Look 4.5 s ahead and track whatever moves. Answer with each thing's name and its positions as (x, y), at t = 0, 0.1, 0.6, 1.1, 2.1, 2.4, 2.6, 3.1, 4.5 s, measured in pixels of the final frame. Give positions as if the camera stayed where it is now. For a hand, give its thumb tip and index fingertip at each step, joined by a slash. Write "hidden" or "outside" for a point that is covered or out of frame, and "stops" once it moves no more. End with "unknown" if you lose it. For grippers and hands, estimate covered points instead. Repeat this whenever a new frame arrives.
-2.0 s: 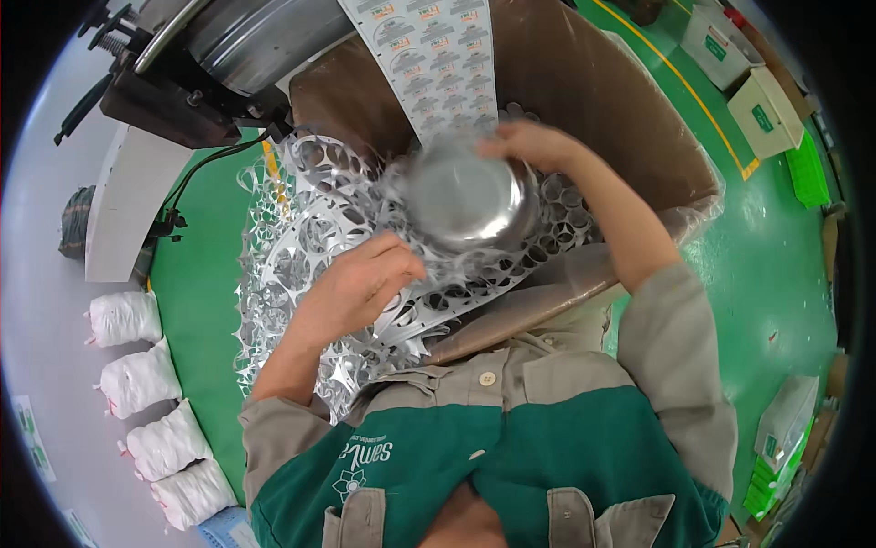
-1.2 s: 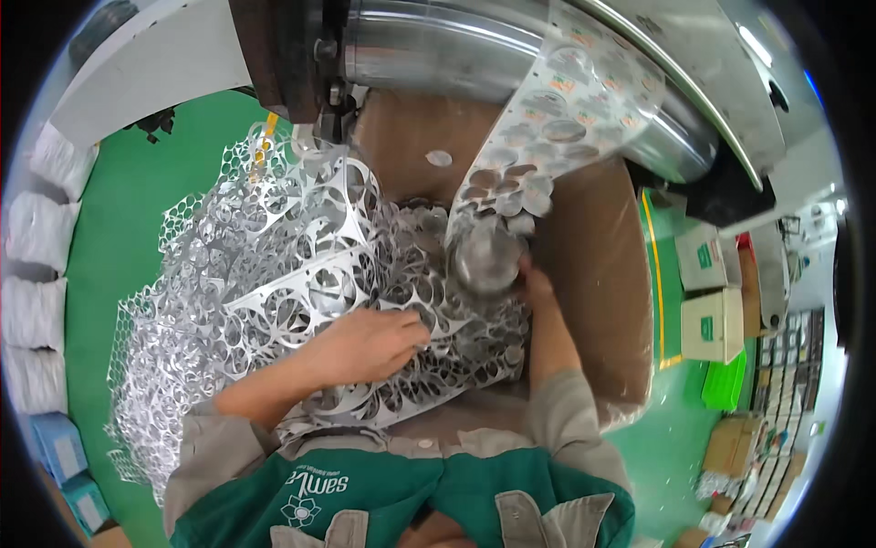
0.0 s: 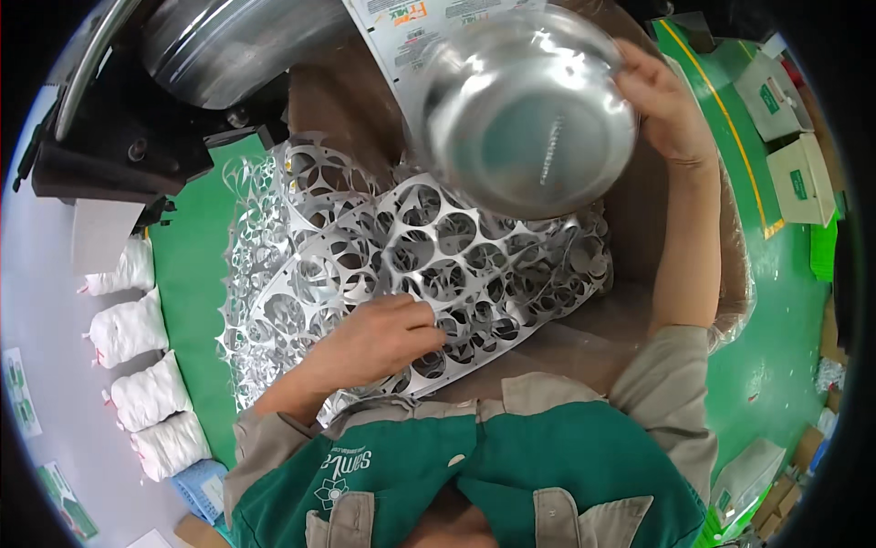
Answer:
stainless steel bowl: (526, 116) (485, 126) (484, 164) (503, 176) (464, 214) (564, 196) (478, 153) (564, 188) (528, 171)
perforated silver foil strip: (445, 267) (452, 294) (442, 302) (446, 282) (323, 279) (363, 253) (317, 306) (291, 266) (361, 221)
left hand: (427, 350)/(435, 341) (426, 363)/(440, 356) (405, 371)/(411, 364) (360, 289)/(358, 269) (180, 279)/(199, 261) (216, 289)/(233, 286) (175, 355)/(190, 331) (121, 361)/(127, 332) (310, 251)/(298, 202)
right hand: (618, 79)/(583, 55) (612, 62)/(571, 58) (527, 141)/(512, 118) (519, 177)/(536, 153) (538, 147)/(510, 143) (569, 214)/(573, 190) (603, 88)/(551, 66) (558, 161)/(555, 138) (537, 159)/(532, 131)

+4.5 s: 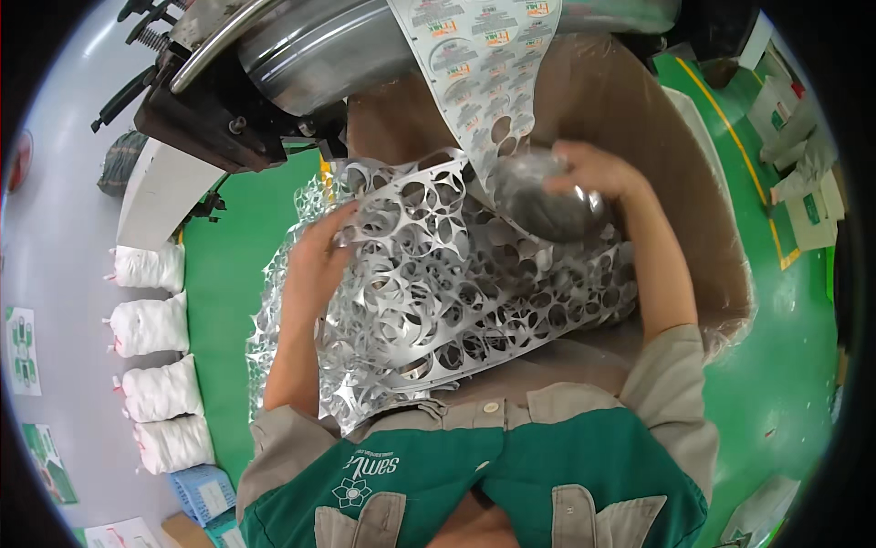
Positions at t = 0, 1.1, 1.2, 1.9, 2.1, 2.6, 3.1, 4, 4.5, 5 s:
stainless steel bowl: (547, 196) (554, 237) (561, 252) (551, 226) (568, 218) (537, 145) (560, 243) (592, 246) (557, 160) (570, 216)
perforated silver foil strip: (404, 226) (372, 262) (371, 263) (378, 281) (405, 279) (439, 314) (380, 292) (414, 291) (359, 260) (354, 245)
left hand: (357, 247)/(351, 205) (287, 329)/(279, 286) (297, 312)/(285, 274) (301, 320)/(291, 306) (333, 324)/(308, 297) (440, 310)/(455, 245) (254, 303)/(278, 284) (395, 271)/(406, 218) (200, 230)/(227, 196) (175, 305)/(195, 282)
right hand: (555, 184)/(551, 162) (562, 202)/(582, 193) (555, 232)/(569, 224) (540, 218)/(550, 192) (575, 220)/(573, 193) (562, 147)/(568, 121) (563, 221)/(564, 205) (586, 245)/(583, 225) (661, 96)/(603, 73) (562, 214)/(560, 188)

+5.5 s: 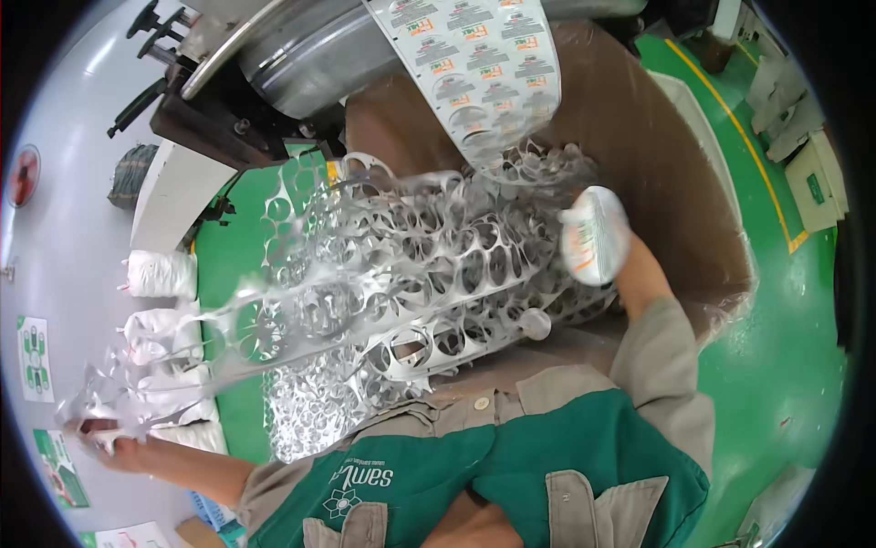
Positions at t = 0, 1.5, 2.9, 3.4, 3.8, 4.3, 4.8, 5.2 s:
stainless steel bowl: hidden (512, 197) (570, 228) (586, 232) (488, 190) (569, 227) (547, 211) (535, 212)
perforated silver foil strip: (342, 295) (406, 248) (390, 256) (359, 256) (380, 268) (435, 251) (370, 223) (368, 224)
left hand: (88, 421)/(80, 406) (400, 265)/(390, 210) (201, 268)/(208, 241) (120, 346)/(111, 330) (371, 263)/(374, 240) (417, 272)/(431, 256) (183, 276)/(179, 249) (243, 277)/(247, 249)
right hand: (561, 208)/(562, 194) (532, 178)/(521, 158) (558, 211)/(550, 183) (569, 238)/(577, 218) (554, 140)/(526, 130) (574, 234)/(575, 219) (546, 197)/(548, 173) (560, 189)/(545, 175)

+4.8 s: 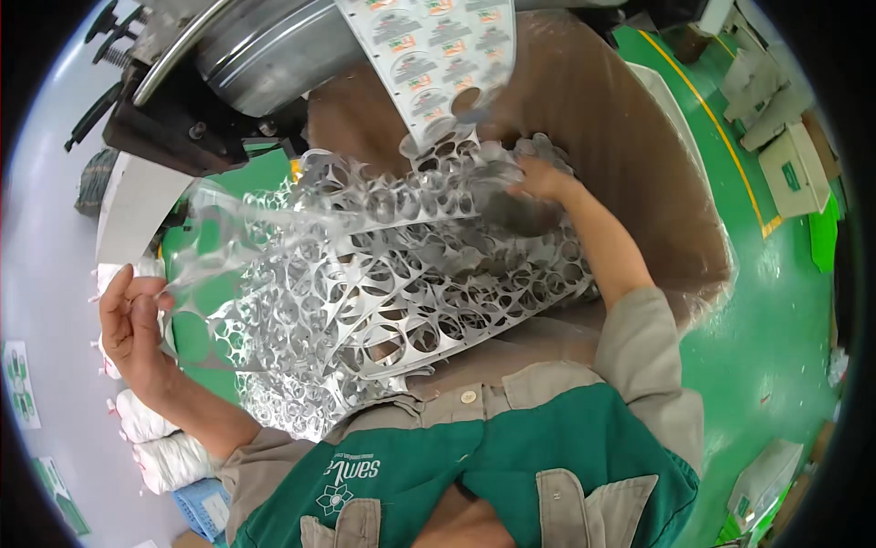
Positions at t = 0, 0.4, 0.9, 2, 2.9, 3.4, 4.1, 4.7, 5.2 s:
stainless steel bowl: (517, 201) (505, 204) (533, 227) (510, 225) (463, 174) (552, 206) (541, 214) (474, 207) (495, 185)
perforated silver foil strip: (335, 226) (333, 227) (360, 240) (340, 271) (333, 251) (336, 275) (381, 232) (352, 259) (340, 229)
left hand: (148, 296)/(142, 268) (209, 290)/(211, 261) (251, 278)/(260, 256) (301, 287)/(281, 234) (284, 226)/(290, 200) (174, 324)/(161, 312) (396, 275)/(402, 264) (283, 240)/(292, 202) (252, 215)/(266, 188)
right hand: (516, 188)/(518, 163) (531, 181)/(515, 167) (535, 218)/(549, 203) (517, 208)/(508, 193) (558, 120)/(505, 92) (554, 211)/(557, 187) (538, 193)/(560, 180) (524, 138)/(494, 130) (528, 157)/(508, 142)

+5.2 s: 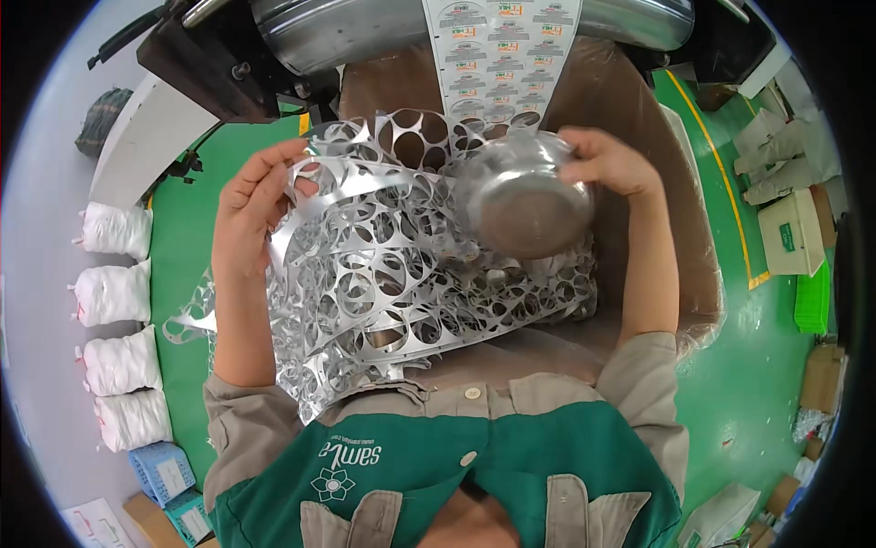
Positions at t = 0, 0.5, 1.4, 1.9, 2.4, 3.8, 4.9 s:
stainless steel bowl: (526, 195) (576, 251) (533, 174) (531, 226) (452, 212) (466, 223) (549, 251)
perforated silver foil strip: (370, 205) (355, 209) (393, 250) (397, 276) (347, 310) (353, 284) (423, 259)
left hand: (280, 171)/(299, 147) (210, 213)/(224, 188) (348, 243)/(362, 206) (270, 334)/(299, 314) (242, 412)/(263, 392) (252, 293)/(253, 280) (432, 286)/(394, 245)
right hand: (564, 175)/(544, 156) (554, 258)/(557, 242) (526, 183)/(528, 153) (527, 233)/(530, 213) (500, 187)/(499, 181) (525, 185)/(501, 179) (547, 245)/(555, 234)

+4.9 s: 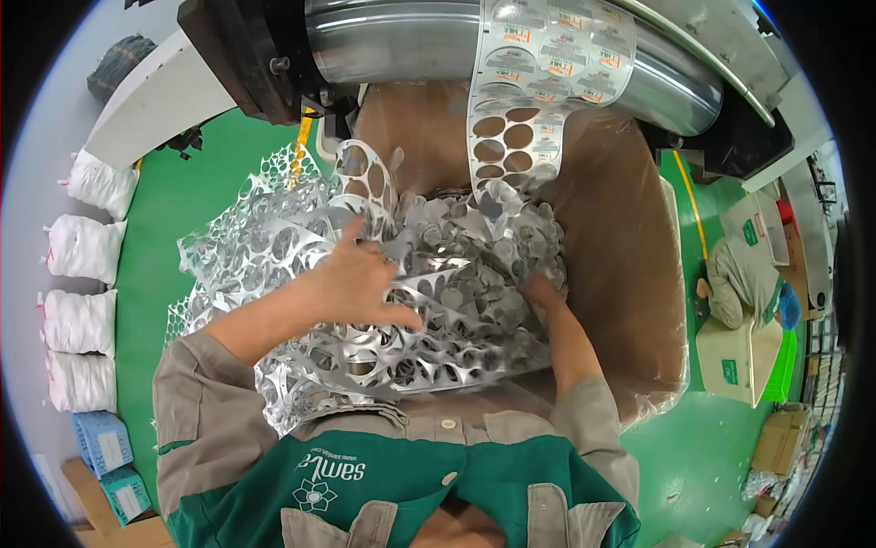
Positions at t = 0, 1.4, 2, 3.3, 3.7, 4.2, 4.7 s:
stainless steel bowl: (520, 295) (495, 274) (476, 274) (517, 169) (536, 247) (441, 239) (500, 195)
perforated silver foil strip: (404, 295) (343, 289) (358, 381) (376, 318) (439, 303) (333, 335) (349, 308)
left hand: (409, 323)/(376, 275) (175, 292)/(189, 240) (201, 490)/(197, 526) (314, 363)/(320, 314) (409, 344)/(435, 260) (212, 353)/(217, 336) (234, 237)/(253, 173)
right hand: (519, 289)/(528, 279) (509, 262)/(511, 245) (482, 259)/(486, 231) (581, 207)/(569, 199) (523, 257)/(530, 239) (509, 222)/(500, 206) (592, 203)/(563, 167)

